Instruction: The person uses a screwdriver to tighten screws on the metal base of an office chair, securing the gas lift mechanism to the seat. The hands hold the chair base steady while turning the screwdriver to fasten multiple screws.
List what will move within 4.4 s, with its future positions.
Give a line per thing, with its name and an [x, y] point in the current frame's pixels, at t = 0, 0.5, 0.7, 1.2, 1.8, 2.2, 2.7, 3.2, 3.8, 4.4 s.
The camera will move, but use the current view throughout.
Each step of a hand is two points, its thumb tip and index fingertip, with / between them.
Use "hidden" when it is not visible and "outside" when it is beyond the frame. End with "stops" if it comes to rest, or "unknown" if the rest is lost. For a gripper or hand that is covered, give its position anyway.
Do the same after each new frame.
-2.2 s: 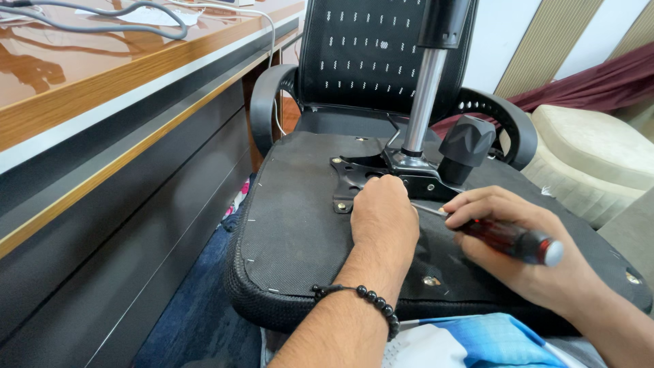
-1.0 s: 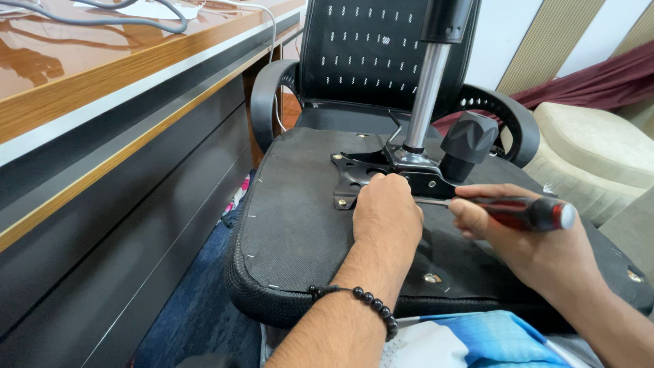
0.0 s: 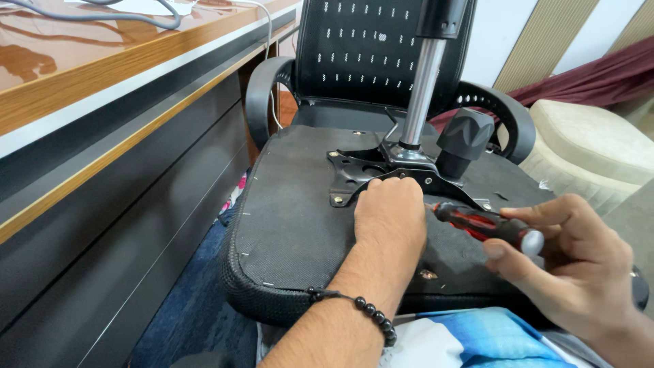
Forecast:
red and black screwdriver: [466, 220] [468, 231] [467, 233] [472, 230] [469, 232] [473, 234] [469, 233] [474, 234] [474, 229] [481, 223]
left hand: [410, 216]/[407, 205] [432, 221]/[411, 213] [431, 221]/[412, 213] [437, 222]/[409, 212] [428, 218]/[408, 212] [431, 219]/[408, 209] [436, 220]/[407, 210] [434, 221]/[409, 208] [436, 219]/[408, 210] [433, 214]/[403, 190]
right hand: [496, 247]/[510, 223] [497, 272]/[502, 236] [505, 286]/[490, 249] [508, 273]/[517, 235] [497, 278]/[500, 238] [496, 279]/[510, 236] [506, 277]/[506, 241] [508, 255]/[532, 249] [501, 268]/[510, 231] [519, 247]/[520, 210]

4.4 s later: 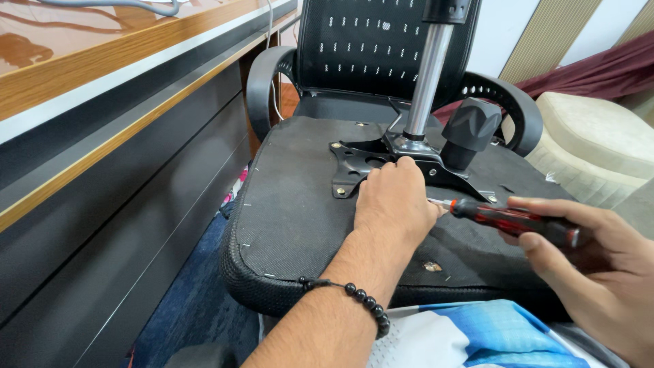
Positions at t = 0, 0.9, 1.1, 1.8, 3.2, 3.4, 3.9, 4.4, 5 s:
red and black screwdriver: [487, 216] [491, 227] [498, 224] [486, 227] [481, 229] [480, 232] [480, 236] [484, 228] [483, 236]
left hand: [438, 207]/[406, 182] [439, 209]/[403, 197] [441, 206]/[402, 196] [434, 210]/[402, 199] [431, 210]/[403, 201] [423, 201]/[401, 201] [411, 197]/[399, 197] [409, 193]/[395, 194] [408, 194]/[394, 194]
right hand: [527, 241]/[528, 203] [537, 241]/[524, 223] [546, 233]/[534, 218] [521, 242]/[516, 222] [515, 259]/[507, 227] [508, 264]/[507, 224] [498, 262]/[489, 225] [495, 254]/[502, 216] [491, 265]/[482, 234]

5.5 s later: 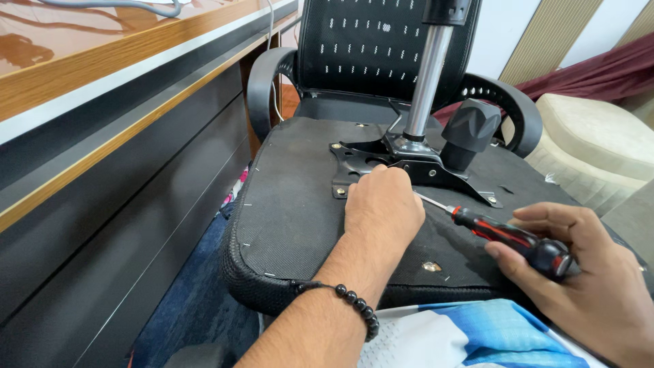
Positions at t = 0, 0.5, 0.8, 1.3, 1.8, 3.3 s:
right hand: [499, 254]/[532, 213] [493, 272]/[486, 231] [492, 275]/[483, 251] [538, 222]/[531, 213] [486, 258]/[510, 249] [483, 264]/[508, 242]

